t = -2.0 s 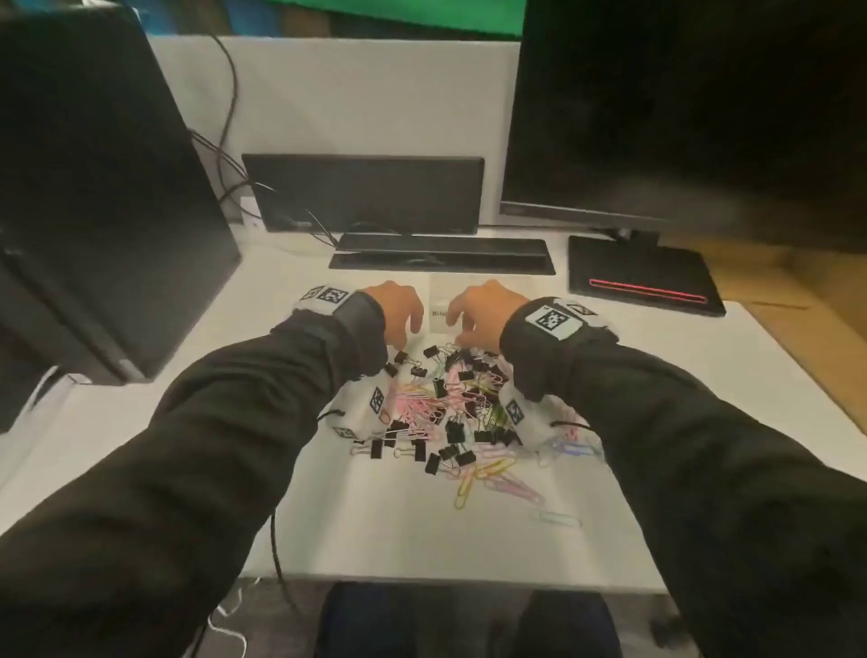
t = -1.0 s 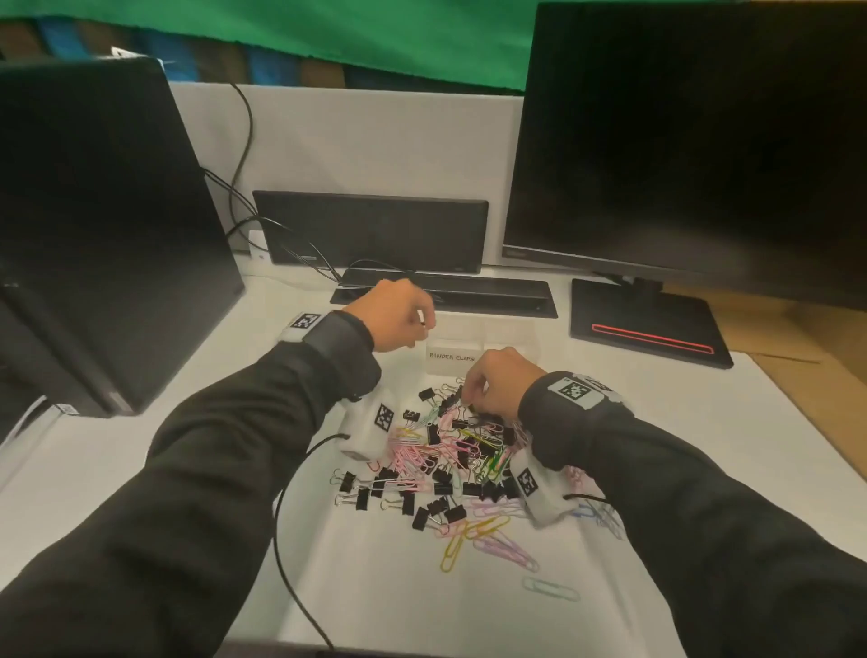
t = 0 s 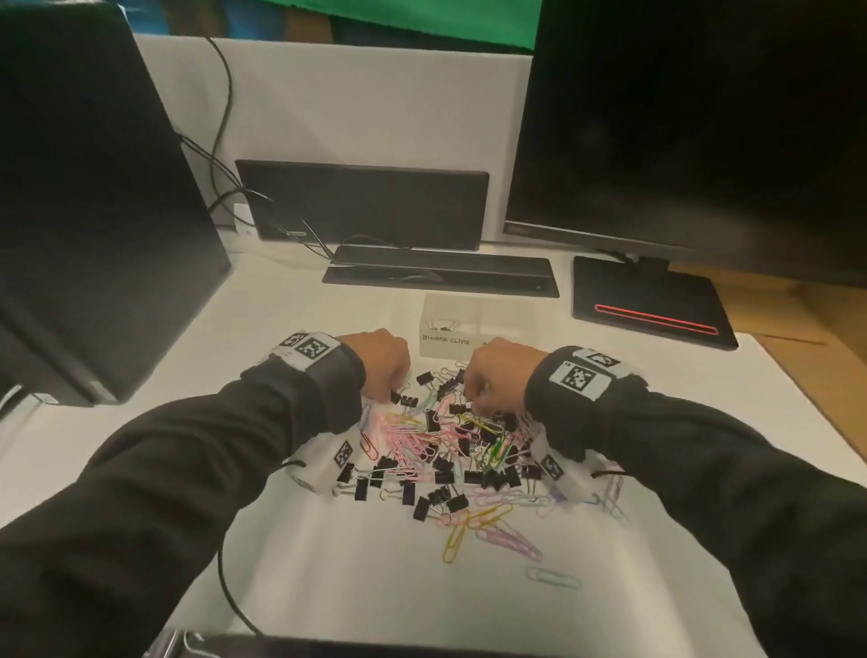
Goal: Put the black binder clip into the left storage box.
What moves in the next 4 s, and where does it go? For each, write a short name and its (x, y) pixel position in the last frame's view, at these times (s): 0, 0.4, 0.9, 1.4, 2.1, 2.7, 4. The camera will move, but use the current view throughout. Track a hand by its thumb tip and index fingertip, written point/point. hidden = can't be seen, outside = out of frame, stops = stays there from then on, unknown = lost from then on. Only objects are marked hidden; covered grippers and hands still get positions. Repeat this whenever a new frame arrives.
black binder clip: (424, 379) (424, 379) (424, 379) (424, 379) (413, 379) (395, 287) hidden
black binder clip: hidden hidden (463, 375) (453, 370) (442, 375) (450, 307) hidden
left hand: (390, 393)/(392, 382) (402, 393)/(402, 383) (390, 357)/(393, 371) (420, 380)/(431, 368) (404, 377)/(424, 361) (386, 305)/(395, 305) (416, 406)/(424, 391)
right hand: (476, 407)/(478, 408) (464, 404)/(472, 407) (473, 390)/(490, 381) (467, 373)/(466, 380) (453, 389)/(443, 389) (452, 301)/(445, 302) (467, 394)/(462, 383)

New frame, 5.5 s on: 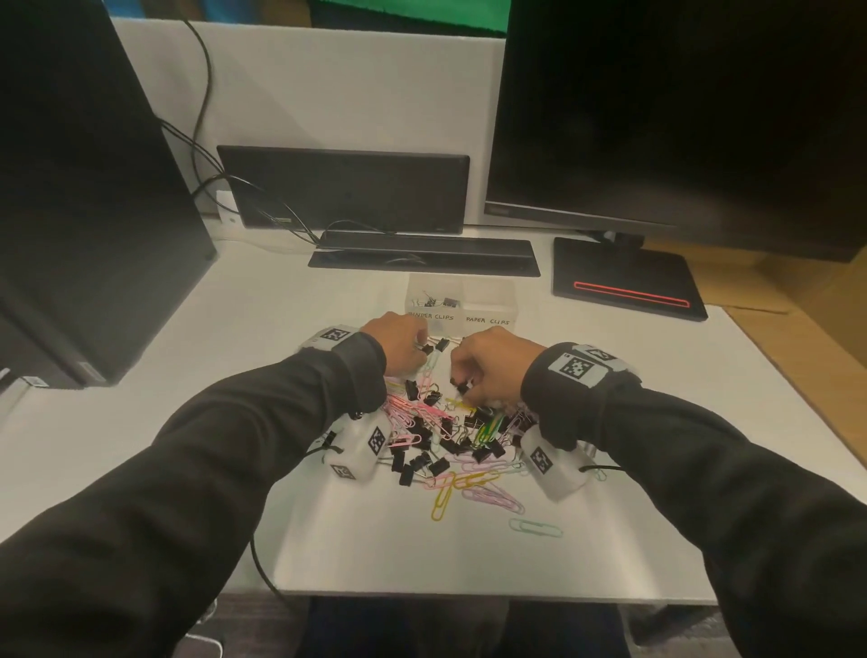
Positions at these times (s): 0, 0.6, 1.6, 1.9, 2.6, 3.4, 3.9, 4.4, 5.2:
black binder clip: (463, 388) (472, 343) (438, 347) (446, 327) (468, 277) hidden hidden hidden hidden
left hand: (422, 352)/(420, 342) (425, 355)/(412, 350) (414, 359)/(403, 352) (403, 352)/(398, 350) (443, 291)/(436, 296) (401, 381)/(422, 367) (414, 393)/(415, 395) (393, 367)/(408, 346) (425, 286)/(420, 275)
right hand: (465, 399)/(463, 387) (474, 347)/(453, 346) (438, 357)/(434, 349) (444, 357)/(439, 363) (471, 279)/(474, 281) (492, 312)/(481, 314) (464, 375)/(466, 370) (480, 383)/(459, 376) (462, 300)/(458, 303)

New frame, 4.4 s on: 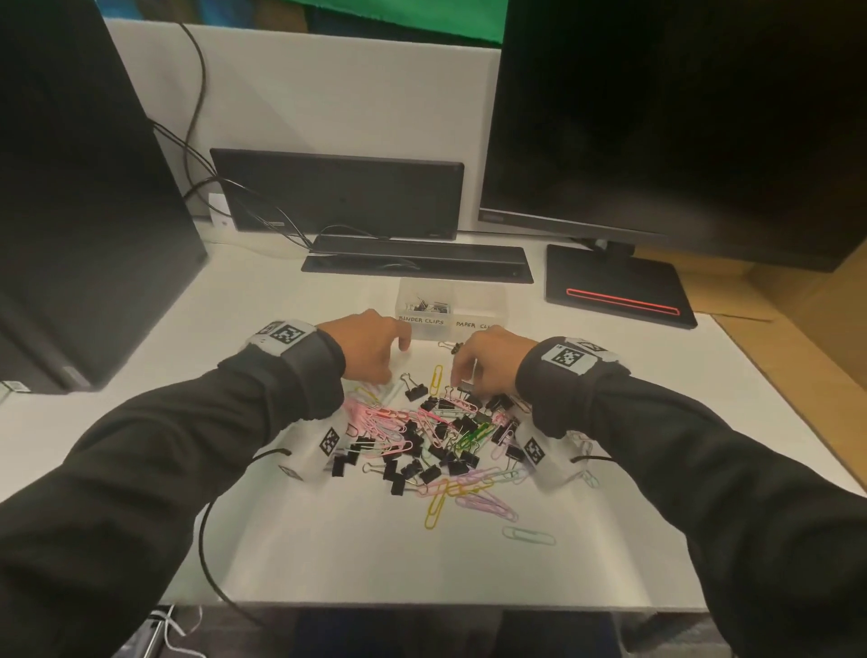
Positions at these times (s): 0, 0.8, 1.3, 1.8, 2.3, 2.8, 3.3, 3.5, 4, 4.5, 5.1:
black binder clip: hidden hidden hidden hidden hidden (319, 442) (337, 417) (370, 374) (435, 291) hidden hidden
black binder clip: hidden hidden hidden hidden hidden (475, 375) (469, 404) (469, 404) (465, 356) hidden hidden
left hand: (387, 373)/(402, 352) (419, 292)/(415, 280) (429, 400)/(425, 399) (437, 399)/(440, 388) (353, 352)/(366, 368) (322, 450)/(328, 424) (329, 415)/(335, 427) (351, 383)/(353, 398) (439, 295)/(437, 300) (391, 271)/(392, 280) (439, 395)/(448, 382)
right hand: (474, 389)/(453, 382) (456, 307)/(452, 309) (469, 357)/(464, 361) (483, 382)/(478, 376) (480, 403)/(464, 397) (472, 382)/(460, 377) (475, 400)/(462, 398) (478, 416)/(463, 403) (473, 356)/(460, 351) (419, 283)/(424, 269) (471, 435)/(460, 423)

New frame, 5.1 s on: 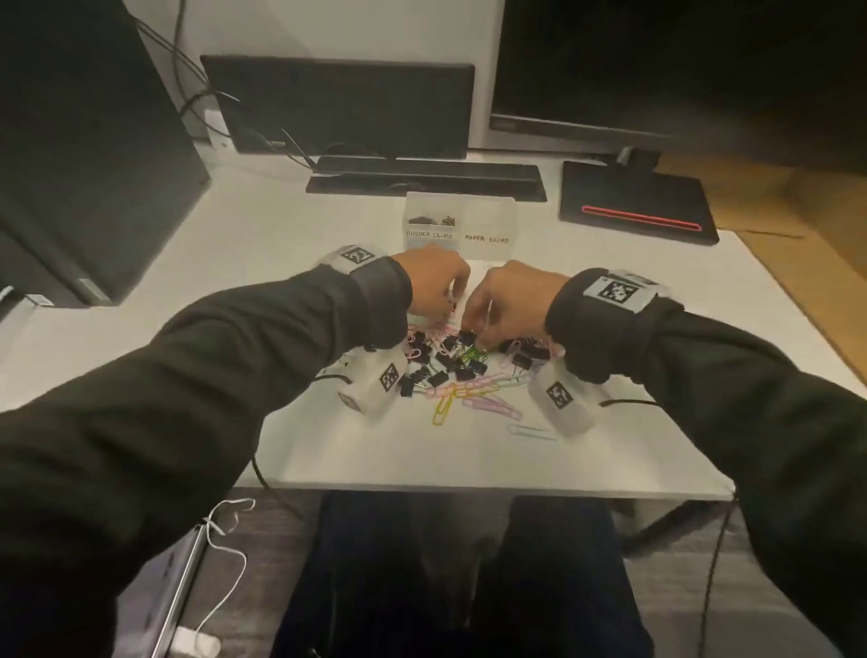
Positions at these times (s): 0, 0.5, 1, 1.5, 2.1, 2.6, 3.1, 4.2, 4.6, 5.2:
black binder clip: hidden (484, 293) (502, 311) (500, 311) (450, 170) hidden hidden hidden hidden hidden
black binder clip: hidden hidden hidden hidden hidden (470, 324) (414, 273) (405, 248) hidden hidden
black binder clip: hidden hidden hidden hidden (491, 316) (491, 316) (491, 316) (491, 316) (471, 313) (462, 302)
left hand: (447, 307)/(456, 295) (444, 300)/(453, 294) (445, 264)/(455, 253) (423, 182)/(445, 185) (410, 298)/(417, 298) (460, 327)/(473, 327) (412, 254)/(422, 264) (410, 235)/(425, 238) (454, 253)/(443, 262) (448, 277)/(439, 287)
right hand: (478, 343)/(467, 333) (484, 303)/(488, 299) (509, 290)/(489, 293) (508, 317)/(492, 310) (449, 169)/(448, 180) (483, 279)/(473, 277) (468, 326)/(464, 324) (493, 281)/(485, 272) (492, 291)/(481, 300) (468, 313)/(473, 318)

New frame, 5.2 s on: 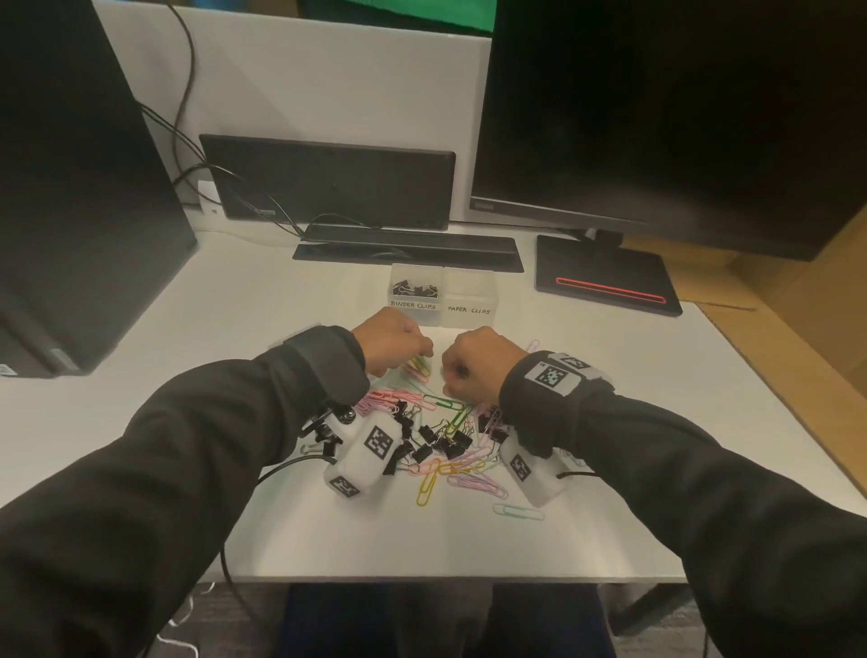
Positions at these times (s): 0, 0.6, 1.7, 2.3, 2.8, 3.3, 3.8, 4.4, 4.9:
black binder clip: hidden (326, 455) (326, 455) (326, 455) (331, 449) (336, 443) (437, 240) hidden hidden
black binder clip: hidden hidden hidden (409, 401) (431, 407) (427, 420) (465, 323) hidden hidden
left hand: (431, 349)/(423, 357) (420, 273)/(423, 279) (354, 423)/(356, 418) (357, 402)/(370, 393) (350, 483)/(340, 450) (331, 454)/(338, 446) (429, 260)/(422, 264) (395, 248)/(407, 258) (416, 426)/(420, 407)
right hand: (451, 384)/(456, 389) (456, 291)/(458, 290) (410, 422)/(396, 410) (402, 415)/(388, 410) (421, 426)/(418, 423) (438, 428)/(408, 422) (466, 327)/(448, 327) (419, 268)/(409, 260) (461, 444)/(447, 431)

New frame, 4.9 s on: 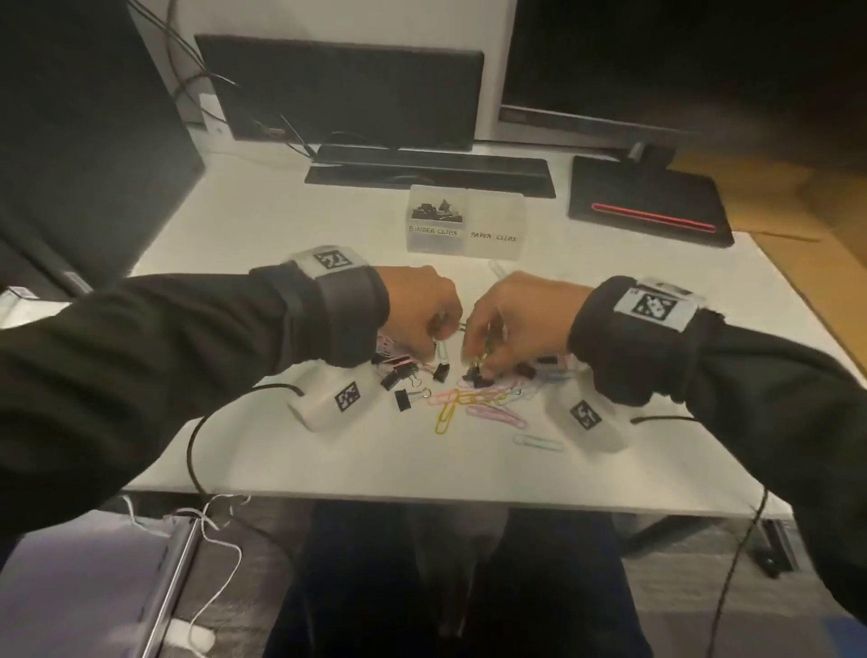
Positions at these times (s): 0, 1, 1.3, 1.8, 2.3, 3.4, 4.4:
black binder clip: (475, 374) (510, 308) (534, 286) (481, 196) hidden hidden hidden
black binder clip: hidden hidden hidden hidden hidden (519, 345) (494, 326)
black binder clip: hidden hidden hidden hidden hidden (533, 350) (508, 337)
left hand: (435, 357)/(439, 338) (492, 302)/(464, 320) (492, 366)/(476, 357) (450, 229)/(439, 248) (450, 197)/(449, 202) (509, 349)/(515, 334) (493, 344)/(497, 328)
right hand: (482, 375)/(467, 362) (504, 323)/(490, 314) (532, 296)/(521, 289) (483, 198)/(477, 194) (480, 187)/(468, 182) (547, 359)/(529, 339) (513, 347)/(514, 338)

